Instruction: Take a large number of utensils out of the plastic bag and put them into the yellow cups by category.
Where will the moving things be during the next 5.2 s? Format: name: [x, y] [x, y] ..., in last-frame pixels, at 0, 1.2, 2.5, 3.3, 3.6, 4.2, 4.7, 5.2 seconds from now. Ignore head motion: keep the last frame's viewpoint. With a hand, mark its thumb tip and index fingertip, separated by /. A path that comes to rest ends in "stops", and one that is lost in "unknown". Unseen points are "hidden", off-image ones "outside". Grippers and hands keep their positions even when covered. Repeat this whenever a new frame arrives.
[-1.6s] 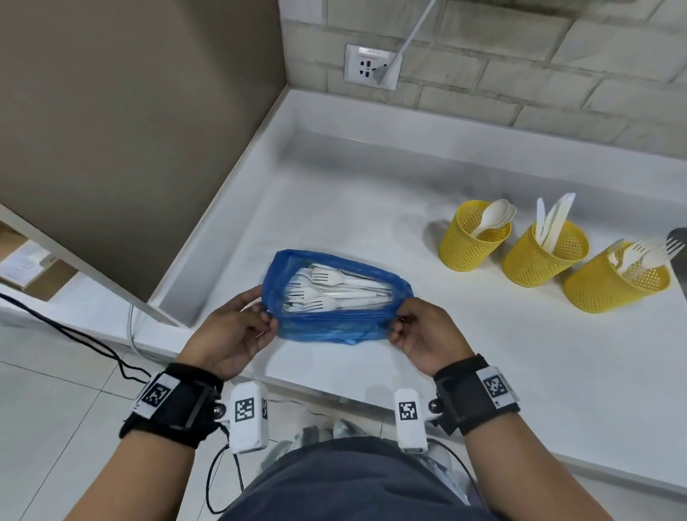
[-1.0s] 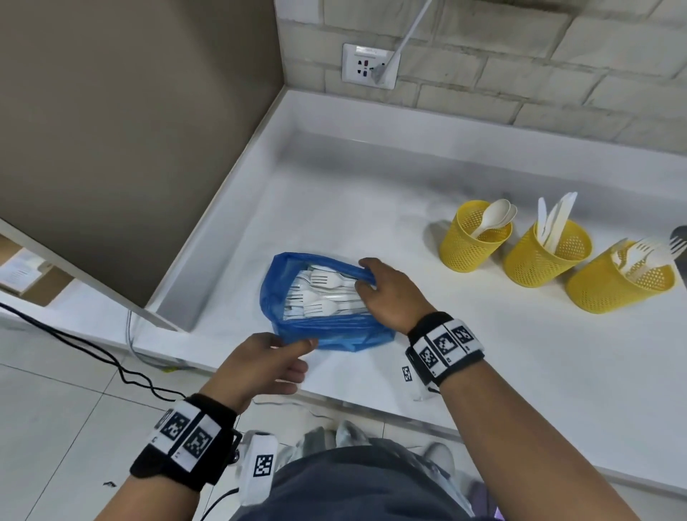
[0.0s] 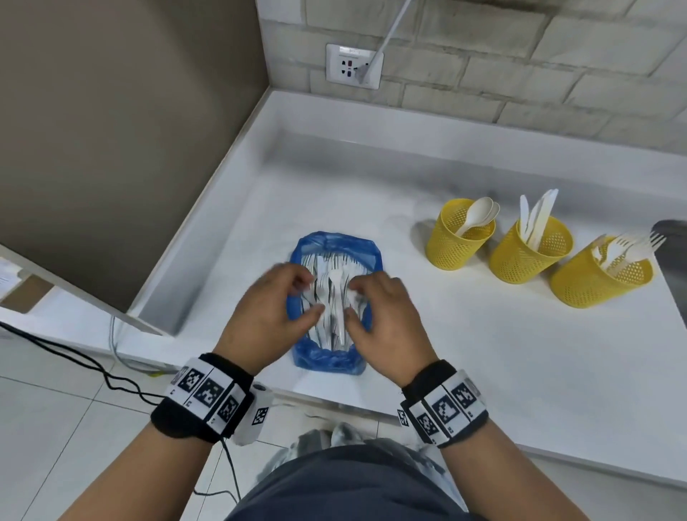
blue plastic bag: [334, 302] [347, 307] stops
bunch of mixed white plastic utensils: [332, 299] [320, 291] [324, 288] [333, 288] [338, 283] [340, 286] [341, 287] [345, 276]
left hand: [322, 309]/[311, 285] [318, 300]/[301, 309] [322, 309]/[309, 283] [335, 305]/[325, 286] [325, 290]/[331, 277] [348, 292]/[330, 265] [345, 280]/[334, 261] [342, 257]/[337, 238]
right hand: [348, 312]/[351, 294] [333, 292]/[343, 302] [333, 271]/[353, 259] [332, 261]/[351, 272] [345, 265]/[359, 279] [350, 269]/[354, 272] [369, 249]/[375, 260] [365, 253]/[372, 263]

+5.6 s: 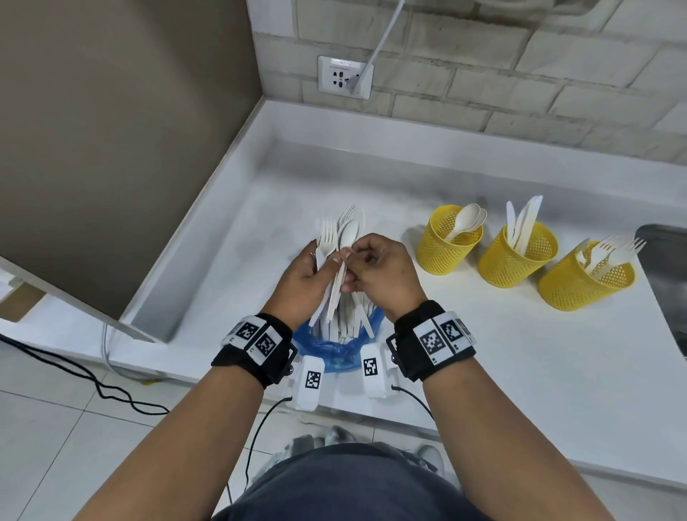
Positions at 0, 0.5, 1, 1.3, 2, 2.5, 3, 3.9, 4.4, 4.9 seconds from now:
bunch of mixed white plastic utensils: [337, 269] [338, 263] [338, 230] [338, 206] [485, 220] [566, 231] [604, 245] [623, 259] [645, 232] [622, 219]
left hand: [339, 251]/[344, 251] [356, 271]/[348, 246] [364, 232]/[356, 209] [373, 203]/[362, 184] [544, 239]/[548, 216] [611, 248]/[641, 226] [661, 269]/[680, 245] [633, 278]/[637, 277] [665, 255]/[643, 260] [625, 249]/[626, 247]
right hand: [343, 252]/[347, 259] [340, 251]/[352, 240] [363, 171]/[341, 170] [393, 206]/[374, 207] [493, 223]/[454, 215] [579, 241]/[543, 221] [624, 261]/[613, 265] outside outside [680, 209]/outside

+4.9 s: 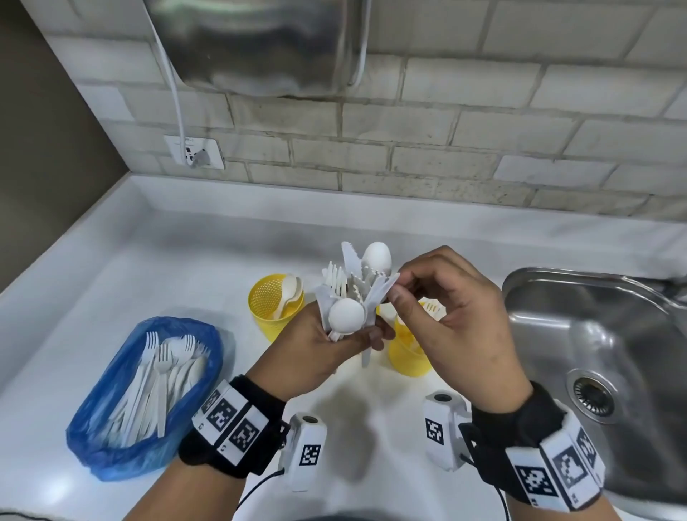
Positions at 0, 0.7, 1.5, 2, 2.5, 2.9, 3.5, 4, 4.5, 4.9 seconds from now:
bunch of mixed white plastic utensils: [353, 301] [354, 303] [349, 306] [359, 308] [354, 313] [354, 315] [354, 313] [352, 309] [358, 299] [355, 304]
bunch of white plastic forks: hidden hidden [405, 278] [403, 278] [398, 286] [404, 292] [467, 270] [549, 280] [429, 290] [470, 275]
left hand: [374, 329]/[379, 326] [378, 333]/[379, 330] [373, 317]/[379, 320] [381, 324]/[383, 324] [386, 329]/[397, 335] [386, 336]/[391, 342] [379, 339]/[373, 334] [372, 334]/[367, 327] [386, 320]/[378, 318] [361, 327]/[373, 323]
right hand: [393, 290]/[395, 288] [394, 275]/[408, 259] [434, 256]/[433, 255] [407, 270]/[404, 282] [397, 270]/[391, 285] [409, 265]/[403, 267] [492, 254]/[470, 236] [569, 254]/[563, 271] [405, 276]/[394, 285] [461, 251]/[458, 257]

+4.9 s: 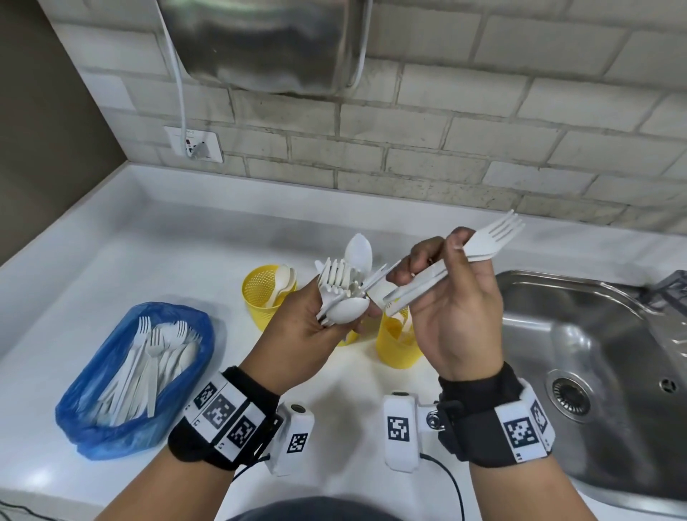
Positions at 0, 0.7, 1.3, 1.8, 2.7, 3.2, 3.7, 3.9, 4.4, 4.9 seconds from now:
bunch of mixed white plastic utensils: [346, 290] [352, 296] [355, 298] [354, 298] [350, 289] [351, 288] [354, 292] [348, 297] [348, 290] [357, 299]
bunch of white plastic forks: [453, 263] [425, 277] [423, 276] [454, 261] [491, 251] [571, 243] [434, 264] [400, 279] [464, 244] [506, 250]
left hand: [351, 313]/[362, 309] [334, 314]/[355, 286] [335, 317]/[357, 285] [336, 316]/[351, 288] [339, 312]/[348, 283] [347, 309]/[354, 277] [335, 310]/[347, 283] [338, 311]/[349, 279] [331, 308]/[341, 286] [358, 325]/[365, 309]
right hand: [446, 242]/[443, 246] [393, 285]/[389, 283] [395, 278]/[394, 278] [416, 261]/[413, 260] [476, 231]/[456, 217] [570, 213]/[551, 221] [392, 280]/[408, 298] [376, 306]/[391, 315] [421, 240]/[422, 255] [490, 219]/[474, 231]

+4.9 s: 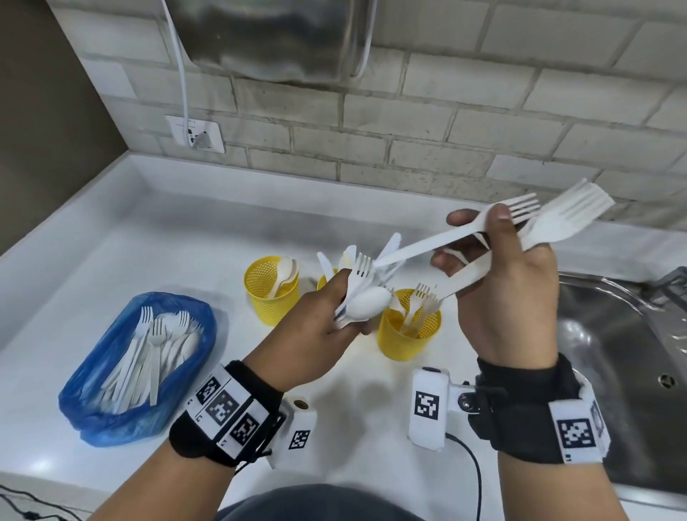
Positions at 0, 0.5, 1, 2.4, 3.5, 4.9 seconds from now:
bunch of mixed white plastic utensils: [360, 290] [362, 280] [362, 281] [352, 280] [360, 297] [345, 301]
bunch of white plastic forks: [512, 241] [573, 237] [431, 258] [542, 247] [458, 235] [490, 261]
left hand: [360, 316]/[368, 299] [364, 307]/[376, 278] [361, 306]/[365, 264] [374, 298]/[384, 287] [349, 315]/[363, 283] [371, 278]/[368, 311]
right hand: [496, 209]/[480, 222] [538, 204]/[523, 229] [387, 278]/[398, 301] [515, 219]/[526, 237] [407, 246]/[420, 246] [437, 223]/[424, 254]

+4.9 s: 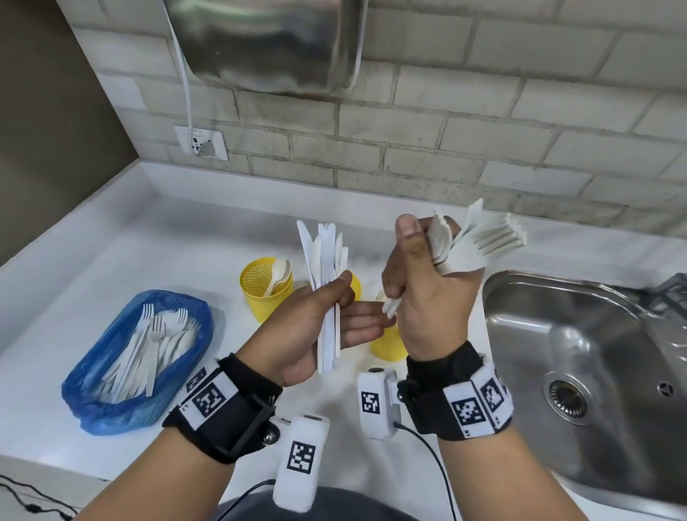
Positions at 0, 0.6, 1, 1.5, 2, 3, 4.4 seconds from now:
bunch of mixed white plastic utensils: [326, 295] [309, 295] [303, 301] [304, 299] [320, 296] [323, 288] [339, 293]
bunch of white plastic forks: [456, 255] [417, 267] [399, 272] [451, 268] [422, 296] [402, 306] [400, 309]
left hand: [352, 274]/[347, 305] [334, 273]/[331, 296] [330, 279]/[335, 300] [330, 279]/[339, 297] [345, 284]/[351, 303] [346, 282]/[349, 308] [354, 306]/[367, 327]
right hand: [404, 218]/[398, 250] [368, 247]/[370, 276] [356, 253]/[358, 280] [422, 249]/[419, 268] [400, 286]/[413, 301] [402, 296]/[398, 283] [384, 238]/[386, 245]

